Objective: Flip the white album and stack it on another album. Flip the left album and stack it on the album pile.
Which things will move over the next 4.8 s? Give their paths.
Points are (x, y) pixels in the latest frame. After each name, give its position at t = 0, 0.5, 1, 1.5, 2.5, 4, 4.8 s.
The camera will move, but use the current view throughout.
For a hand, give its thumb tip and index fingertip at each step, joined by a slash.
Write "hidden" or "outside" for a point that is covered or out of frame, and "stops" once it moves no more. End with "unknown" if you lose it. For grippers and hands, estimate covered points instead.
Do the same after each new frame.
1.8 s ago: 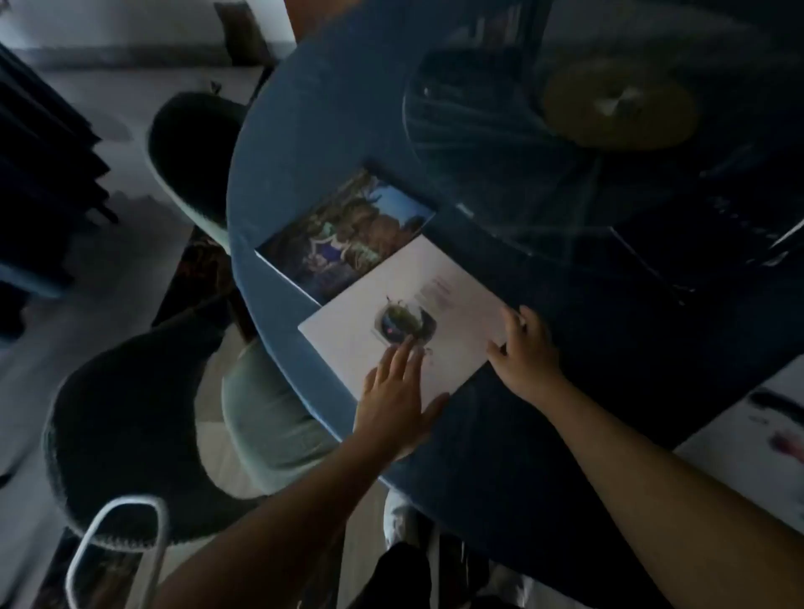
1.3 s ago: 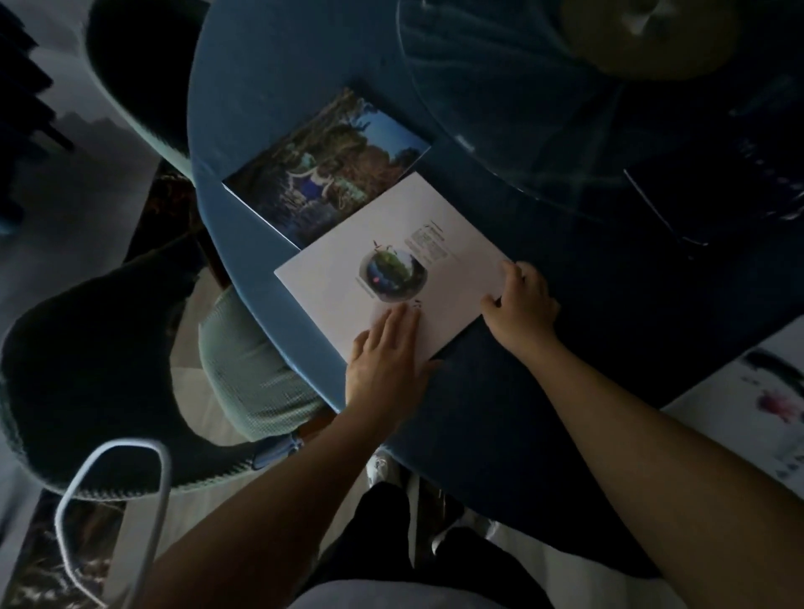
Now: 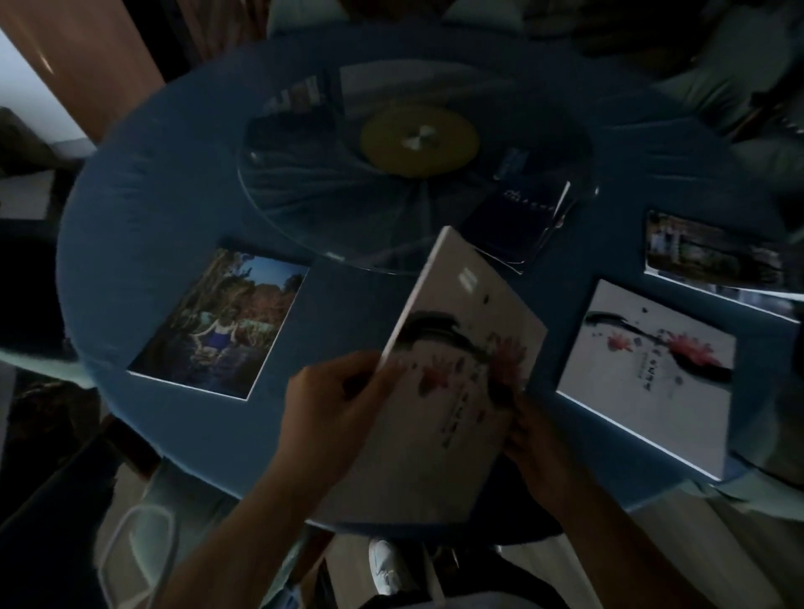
white album with lotus cover: (433, 389) (464, 409) (464, 414) (468, 405) (468, 405) hidden hidden
white album with lotus cover: (653, 372) (653, 372) (653, 372) (653, 372) (664, 364) (464, 409) (446, 387)
left hand: (395, 362)/(409, 362) (386, 391)/(394, 402) (390, 405)/(389, 414) (458, 375)/(445, 375) (622, 349)/(599, 337) (386, 408)/(388, 407) (253, 385)/(233, 375)
right hand: (511, 388)/(491, 383) (524, 378)/(511, 378) (528, 398)/(529, 384) (612, 401)/(607, 383) (712, 396)/(724, 380) (527, 413)/(537, 394) (297, 348)/(297, 333)

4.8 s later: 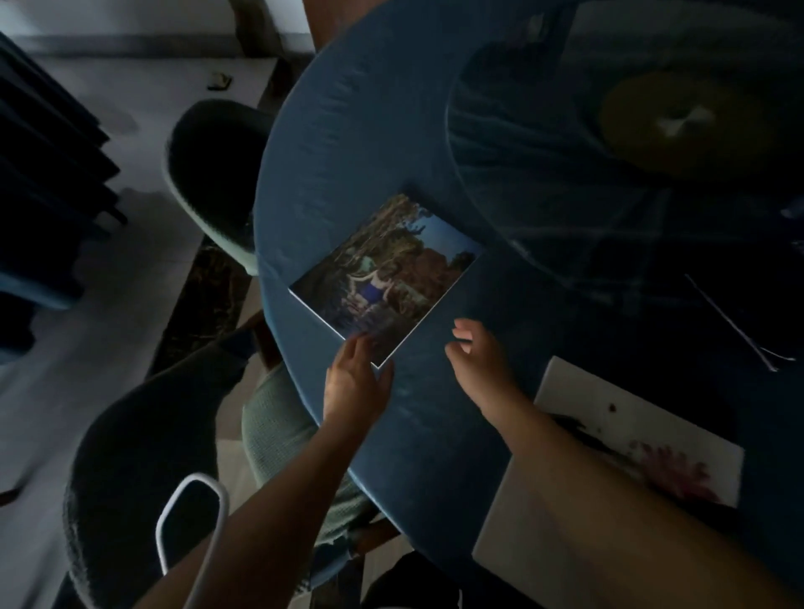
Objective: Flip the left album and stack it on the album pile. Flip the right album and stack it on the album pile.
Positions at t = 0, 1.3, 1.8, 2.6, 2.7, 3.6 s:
Tourism Culture magazine: (386, 276) (431, 268) (553, 417) (579, 493) (577, 491) (535, 414)
left hand: (392, 361)/(376, 340) (402, 276)/(393, 298) (509, 428)/(512, 415) (535, 466)/(521, 467) (532, 466)/(513, 460) outside
right hand: (450, 344)/(452, 324) (468, 322)/(455, 331) (656, 427)/(638, 403) (676, 513)/(680, 504) (675, 518)/(686, 502) outside

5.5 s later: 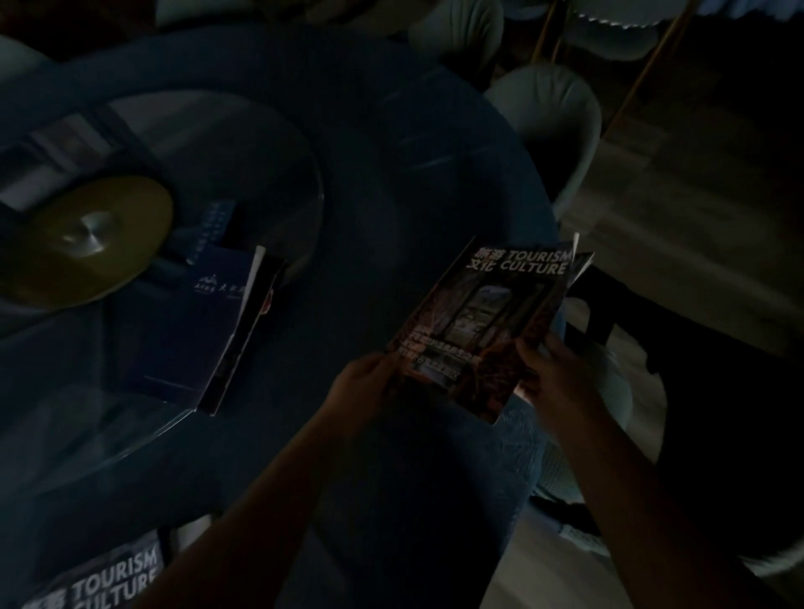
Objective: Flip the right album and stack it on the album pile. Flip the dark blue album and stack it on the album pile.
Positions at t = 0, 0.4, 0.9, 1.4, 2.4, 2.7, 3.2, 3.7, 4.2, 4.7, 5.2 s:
Tourism Culture magazine: (484, 324) (426, 393) (247, 540) outside outside stops
dark blue booklet: (201, 326) (201, 326) (201, 326) (201, 326) (201, 326) (201, 326) (201, 347) (68, 509) outside outside outside
left hand: (399, 358)/(409, 375) (346, 411)/(352, 430) (78, 606)/outside outside (105, 442)/(93, 423) (144, 384)/(125, 374) (142, 385)/(135, 403) outside outside outside outside
right hand: (517, 342)/(517, 335) (450, 422)/(442, 395) outside outside (197, 397)/(227, 387) (209, 374)/(238, 373) (213, 393)/(220, 384) (119, 586)/(115, 568) outside outside outside

